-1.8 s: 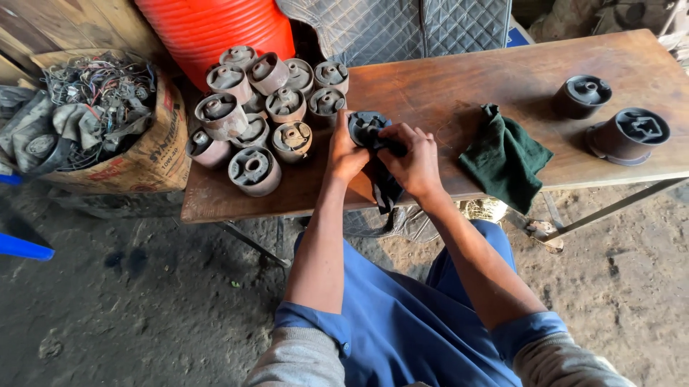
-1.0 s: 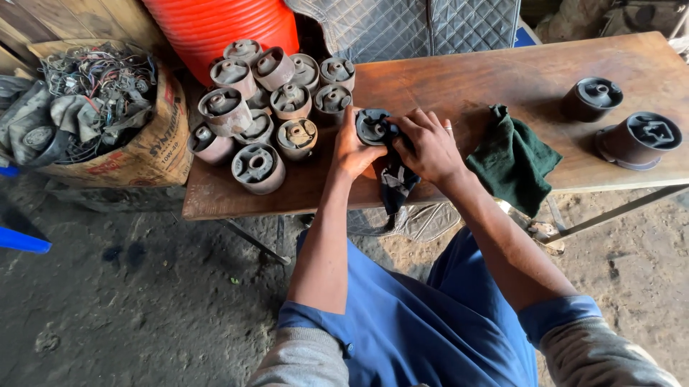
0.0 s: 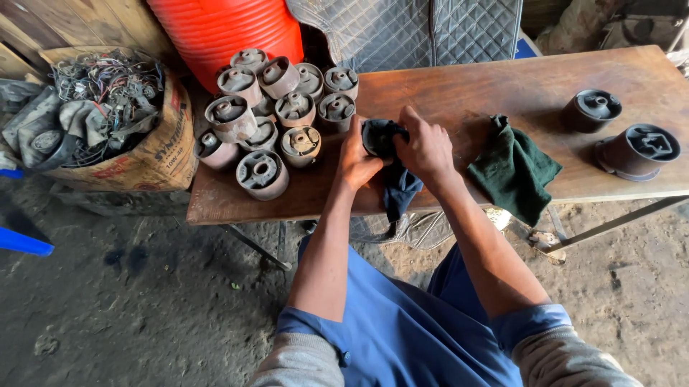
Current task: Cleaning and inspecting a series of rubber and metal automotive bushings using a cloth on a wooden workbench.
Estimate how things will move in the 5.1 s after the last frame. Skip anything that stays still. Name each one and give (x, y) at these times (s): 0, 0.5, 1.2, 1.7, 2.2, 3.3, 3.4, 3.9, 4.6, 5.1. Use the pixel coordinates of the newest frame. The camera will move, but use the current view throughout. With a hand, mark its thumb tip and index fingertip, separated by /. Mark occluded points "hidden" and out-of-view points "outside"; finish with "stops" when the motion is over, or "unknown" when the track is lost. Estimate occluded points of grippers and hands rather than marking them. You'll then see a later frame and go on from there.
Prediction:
left hand: (397, 156)/(382, 130) (390, 158)/(380, 128) (390, 154)/(374, 129) (390, 149)/(372, 117) (387, 151)/(378, 121) (383, 145)/(378, 128) (386, 147)/(379, 126) (389, 152)/(381, 124) stops
right hand: (395, 137)/(403, 128) (394, 137)/(401, 127) (406, 149)/(408, 144) (401, 158)/(396, 135) (400, 158)/(395, 145) (383, 150)/(378, 144) (389, 151)/(384, 146) (397, 147)/(392, 145) (389, 153)/(384, 147) (402, 147)/(393, 144)

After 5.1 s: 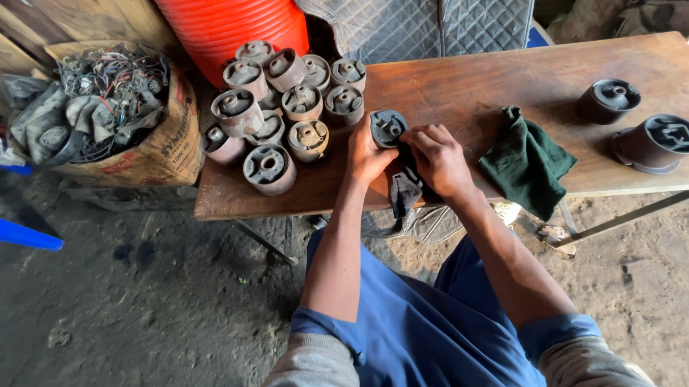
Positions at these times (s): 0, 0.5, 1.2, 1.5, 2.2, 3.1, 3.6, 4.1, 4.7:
dark navy cloth: (405, 185) (404, 189) (411, 184) (407, 190) (428, 168) (395, 193) (403, 205) (398, 195) (400, 192)
left hand: (400, 149)/(391, 117) (393, 143)/(388, 116) (402, 150)/(390, 118) (395, 149)/(391, 115) (372, 121)/(382, 126) (377, 118)/(382, 116) (374, 116)/(385, 117) (393, 124)/(386, 125) (391, 135)/(384, 119)
right hand: (410, 141)/(401, 137) (399, 148)/(391, 146) (413, 138)/(405, 135) (409, 146)/(404, 148) (378, 160)/(386, 137) (382, 151)/(397, 146) (389, 144)/(394, 144) (381, 126)/(389, 125) (381, 143)/(375, 135)

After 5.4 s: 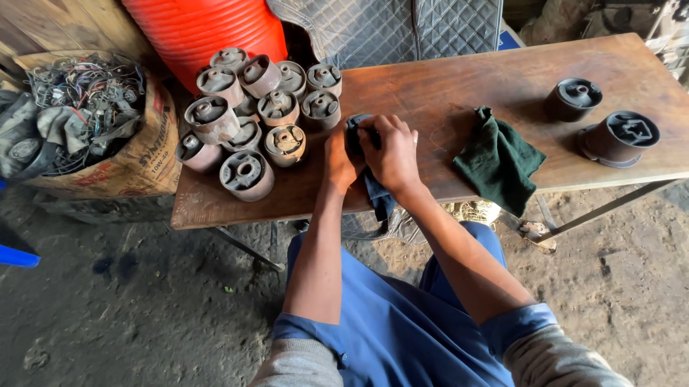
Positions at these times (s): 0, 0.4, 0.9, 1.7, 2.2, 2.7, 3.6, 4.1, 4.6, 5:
dark navy cloth: (376, 190) (381, 198) (379, 173) (373, 191) (367, 190) (374, 189) (391, 171) (383, 181) (413, 173) (388, 180)
left hand: (373, 139)/(362, 118) (370, 146)/(357, 117) (370, 151)/(361, 120) (363, 131)/(358, 125) (368, 141)/(360, 128) (356, 132)/(363, 125) (372, 153)/(370, 112) (361, 148)/(365, 114) (357, 143)/(360, 119) (381, 155)/(370, 130)
right hand: (360, 133)/(362, 127) (362, 150)/(361, 144) (380, 128)/(382, 116) (347, 128)/(352, 123) (366, 142)/(362, 135) (350, 144)/(361, 133) (399, 126)/(396, 113) (382, 153)/(379, 144) (367, 165)/(361, 153) (391, 150)/(384, 139)

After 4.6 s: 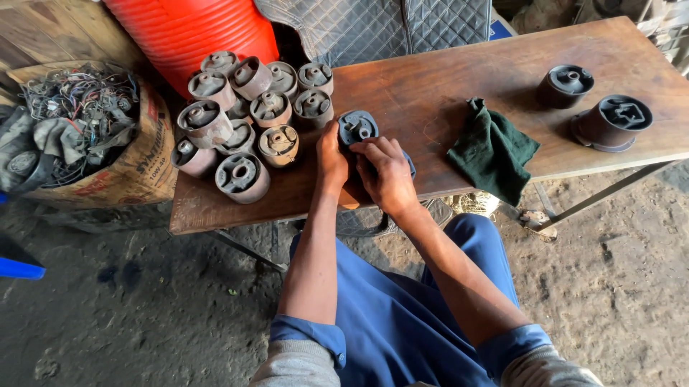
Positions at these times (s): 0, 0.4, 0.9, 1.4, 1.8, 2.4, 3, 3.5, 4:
dark navy cloth: (407, 167) (383, 175) (393, 174) (395, 170) (396, 168) (390, 175) (386, 173) (383, 177) (377, 175)
left hand: (351, 139)/(352, 115) (375, 150)/(363, 126) (381, 156)/(367, 128) (385, 156)/(370, 131) (382, 154)/(370, 130) (387, 158)/(369, 131) (367, 144)/(365, 121) (367, 134)/(363, 121) (360, 143)/(355, 128)
right hand: (361, 161)/(355, 149) (385, 144)/(377, 134) (381, 133)/(375, 127) (376, 130)/(381, 120) (371, 127)/(375, 119) (377, 125)/(372, 118) (363, 128)/(376, 118) (357, 128)/(357, 115) (377, 115)/(378, 109)

